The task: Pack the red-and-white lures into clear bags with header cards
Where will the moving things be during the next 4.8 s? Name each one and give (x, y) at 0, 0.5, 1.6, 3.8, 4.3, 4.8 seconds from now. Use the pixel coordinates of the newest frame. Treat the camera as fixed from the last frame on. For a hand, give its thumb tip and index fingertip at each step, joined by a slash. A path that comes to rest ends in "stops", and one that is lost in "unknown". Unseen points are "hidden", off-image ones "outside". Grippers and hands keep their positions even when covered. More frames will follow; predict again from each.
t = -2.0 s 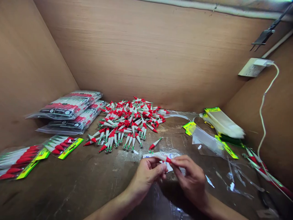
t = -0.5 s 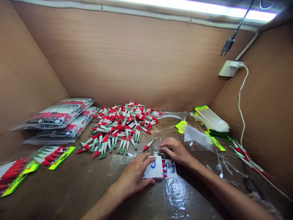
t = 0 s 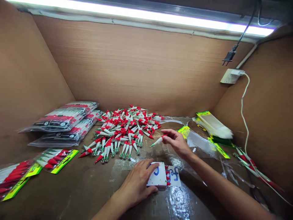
white folded card sleeve with blue lettering: (163, 175) (163, 174) (164, 166) (163, 177) (159, 179) (172, 184)
clear bag with yellow header card: (196, 139) (196, 139) (196, 139) (136, 153) (135, 148) (140, 153)
red-and-white lure: (158, 141) (170, 150) (170, 155) hidden hidden hidden
left hand: (155, 190)/(160, 165) (153, 188)/(160, 164) (155, 177)/(159, 154) unknown
right hand: (163, 139)/(160, 133) (179, 151)/(177, 148) (177, 155)/(176, 156) (161, 158)/(159, 157) (163, 193)/(151, 165) (171, 172)/(167, 161)

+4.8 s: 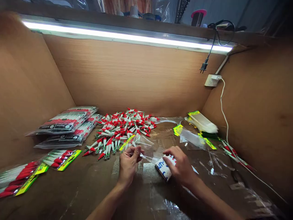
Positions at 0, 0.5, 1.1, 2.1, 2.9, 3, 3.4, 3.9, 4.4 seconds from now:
white folded card sleeve with blue lettering: (165, 167) (172, 163) (171, 172) (172, 181) (166, 178) (165, 176) (165, 174) (166, 178) (163, 179)
clear bag with yellow header card: (138, 147) (137, 156) (136, 164) (130, 174) (131, 174) (131, 174) (132, 172) (134, 172) (135, 171)
left hand: (142, 147)/(141, 151) (139, 158)/(139, 161) (158, 163)/(158, 154) (149, 181)/(152, 179) (151, 185)/(157, 177) (152, 185)/(158, 177) (150, 184)/(156, 174) (152, 186)/(158, 174) (157, 189)/(158, 172)
right hand: (164, 159)/(161, 151) (162, 166)/(159, 159) (164, 157)/(158, 158) (192, 197)/(175, 169) (187, 189)/(167, 165) (185, 187)/(167, 162) (184, 187)/(167, 163) (184, 192)/(169, 166) (179, 194)/(164, 166)

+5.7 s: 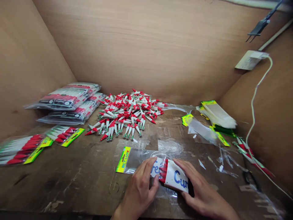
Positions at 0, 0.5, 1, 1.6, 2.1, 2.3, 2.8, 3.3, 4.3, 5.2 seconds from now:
white folded card sleeve with blue lettering: (170, 173) (170, 172) (165, 173) (159, 170) (159, 170) (160, 168) (163, 174) (168, 170) (156, 128) (180, 133)
clear bag with yellow header card: (137, 162) (140, 160) (137, 161) (139, 159) (139, 160) (139, 160) (135, 156) (138, 153) (144, 142) (150, 142)
left hand: (155, 176)/(159, 159) (157, 179)/(163, 166) (156, 173)/(161, 172) (159, 179)/(165, 180) (161, 184)/(167, 181) (161, 189)/(169, 178) (159, 192)/(167, 156) (167, 188)/(172, 156) (159, 146)/(160, 124) (147, 149)/(152, 127)
right hand: (188, 193)/(176, 162) (186, 190)/(174, 159) (180, 192)/(171, 161) (171, 195)/(169, 161) (169, 199)/(164, 161) (170, 198)/(166, 160) (169, 196)/(166, 162) (168, 185)/(167, 156) (185, 142)/(183, 126) (195, 135)/(192, 125)

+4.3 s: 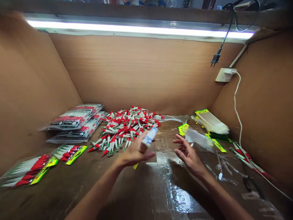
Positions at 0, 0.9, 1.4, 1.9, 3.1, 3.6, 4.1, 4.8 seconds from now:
white folded card sleeve with blue lettering: (149, 138) (175, 143) (177, 144) (175, 141) stops
clear bag with yellow header card: (141, 153) (148, 154) (144, 149) (151, 153) (159, 160) (158, 164) (157, 174) (158, 179)
left hand: (154, 155)/(155, 136) (146, 161)/(149, 139) (148, 156)/(142, 134) (157, 163)/(144, 137) (155, 154)/(159, 153) (158, 159)/(159, 157) (155, 151)/(158, 153) (156, 153)/(159, 155)
right hand: (178, 150)/(177, 136) (189, 143)/(186, 134) (189, 143)/(190, 137) (152, 156)/(151, 160) (162, 150)/(165, 154) (165, 146)/(163, 146) (161, 151)/(164, 161) (162, 149)/(161, 142)

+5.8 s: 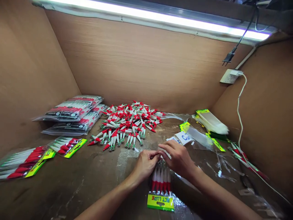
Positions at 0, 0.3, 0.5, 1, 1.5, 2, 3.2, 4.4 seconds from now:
clear bag with yellow header card: (161, 185) (161, 184) (162, 178) (166, 170) (162, 172) (161, 173) (163, 178) (161, 184)
thin adhesive backing strip: hidden (160, 151) (169, 145) hidden hidden hidden hidden hidden
left hand: (161, 155)/(165, 156) (162, 155)/(166, 156) (160, 152)/(162, 148) (160, 147)/(161, 144) (160, 149)/(161, 149) (158, 152)/(159, 153) (160, 167)/(161, 159) (157, 172)/(159, 166)
right hand: (163, 149)/(161, 147) (162, 148)/(162, 150) (183, 134)/(181, 136) (232, 145)/(229, 146) (165, 150)/(164, 155) (165, 152)/(165, 154) (170, 160)/(165, 158) (183, 178)/(173, 171)

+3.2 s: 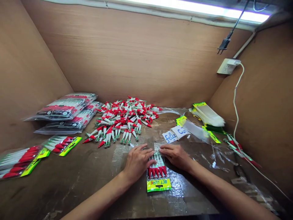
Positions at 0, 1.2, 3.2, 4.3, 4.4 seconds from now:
white folded card sleeve with blue lettering: (175, 134) (175, 134) (154, 136) (142, 147) (142, 148)
clear bag with yellow header card: (157, 171) (155, 178) (29, 166) stops
left hand: (154, 162)/(156, 153) (151, 167)/(153, 160) unknown
right hand: (164, 154)/(159, 153) (177, 171)/(167, 164) (159, 147)/(154, 128) (123, 112)/(123, 113) (123, 112)/(123, 113)

